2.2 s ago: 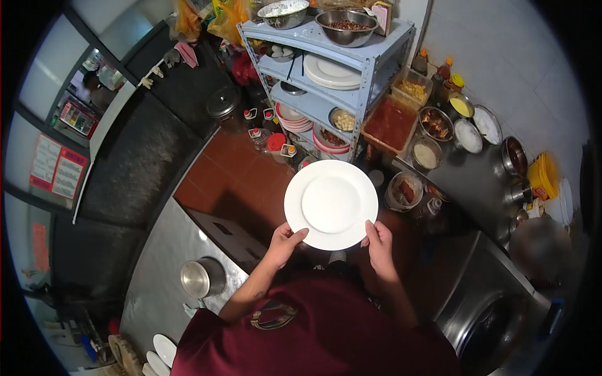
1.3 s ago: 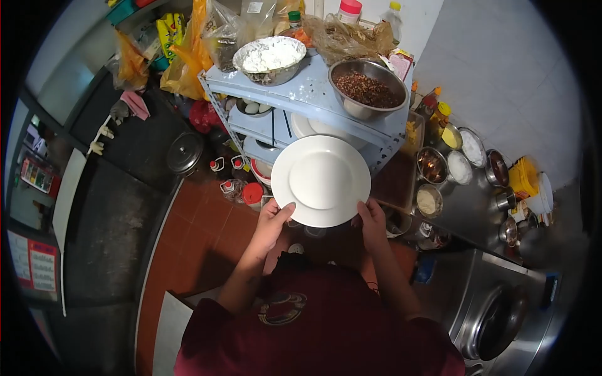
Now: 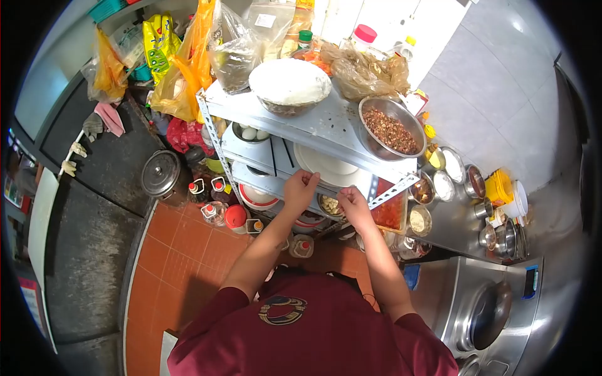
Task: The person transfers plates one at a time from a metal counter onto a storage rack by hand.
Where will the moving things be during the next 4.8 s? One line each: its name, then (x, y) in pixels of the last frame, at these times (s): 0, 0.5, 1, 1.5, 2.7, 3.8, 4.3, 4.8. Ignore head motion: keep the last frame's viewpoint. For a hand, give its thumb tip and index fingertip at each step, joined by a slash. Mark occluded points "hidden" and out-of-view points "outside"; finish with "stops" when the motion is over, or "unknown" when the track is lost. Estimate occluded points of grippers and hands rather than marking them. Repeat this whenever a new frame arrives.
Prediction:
left hand: (318, 174)/(312, 181) (320, 173)/(312, 180) (334, 226)/(329, 235) (339, 279)/(337, 286) outside outside outside outside
right hand: (339, 195)/(340, 195) (337, 216)/(335, 218) (367, 242)/(365, 246) (363, 264)/(362, 266) (325, 364)/(326, 366) outside outside outside

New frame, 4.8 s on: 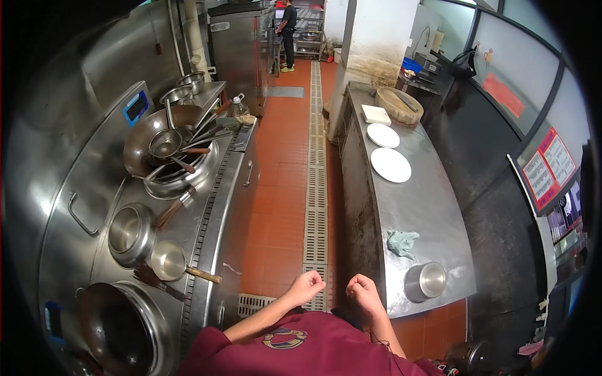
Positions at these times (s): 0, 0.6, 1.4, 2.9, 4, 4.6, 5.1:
left hand: (324, 284)/(320, 286) (304, 246)/(301, 249) (328, 181)/(325, 184) (302, 129)/(300, 132) (362, 136)/(360, 137) (376, 146)/(373, 146) (377, 149)/(373, 149)
right hand: (352, 287)/(350, 288) (332, 245)/(331, 245) (344, 187)/(343, 188) (312, 132)/(311, 132) (374, 149)/(372, 151) (384, 168)/(380, 173) (385, 167)/(379, 170)

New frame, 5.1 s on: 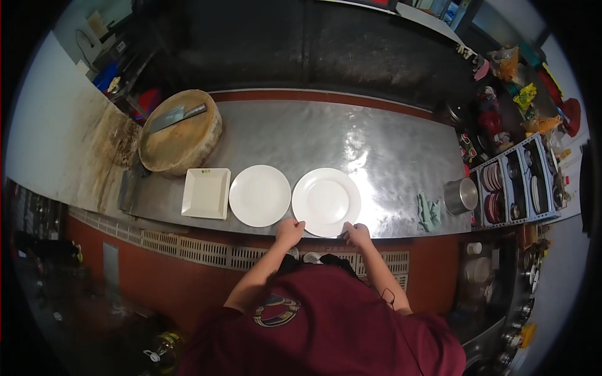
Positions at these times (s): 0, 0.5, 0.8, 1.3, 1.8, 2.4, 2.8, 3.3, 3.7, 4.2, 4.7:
white wide-rimmed round plate: (326, 202) (326, 207) (327, 216) (351, 230) (412, 265) (449, 302) (459, 311) (482, 302) (505, 278) (514, 257) (529, 241)
left hand: (304, 223)/(298, 227) (304, 225)/(303, 227) (305, 231)/(305, 230) (326, 245)/(327, 243) (385, 273)/(386, 269) (429, 302)/(430, 298) (441, 309)/(442, 306) (468, 296)/(468, 294) (492, 273)/(492, 271) (502, 254)/(502, 253) (520, 240)/(519, 240)
right hand: (347, 223)/(347, 231) (347, 229)/(351, 235) (348, 239)/(351, 245) (367, 260)/(367, 266) (414, 296)/(411, 298) (440, 328)/(437, 330) (447, 336)/(444, 339) (469, 326)/(466, 330) (494, 302)/(491, 306) (506, 280)/(504, 282) (524, 261)/(523, 263)

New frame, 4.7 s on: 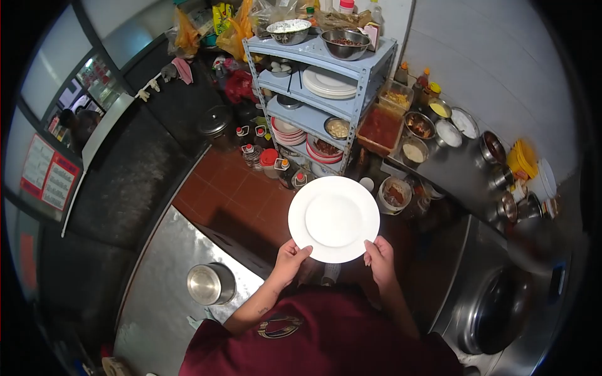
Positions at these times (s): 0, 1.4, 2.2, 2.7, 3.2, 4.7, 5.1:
white wide-rimmed round plate: (334, 219) (315, 103) (327, 82) stops
left hand: (311, 247)/(312, 243) (293, 109)/(294, 109) (302, 80)/(303, 83) (309, 75)/(304, 81) (309, 89)/(306, 95) (286, 269)/(292, 273) (291, 330)/(296, 330)
right hand: (367, 242)/(368, 248) (340, 111)/(340, 117) (339, 88)/(337, 93) (337, 86)/(338, 94) (324, 96)/(324, 101) (291, 223)/(291, 224) (284, 291)/(286, 291)

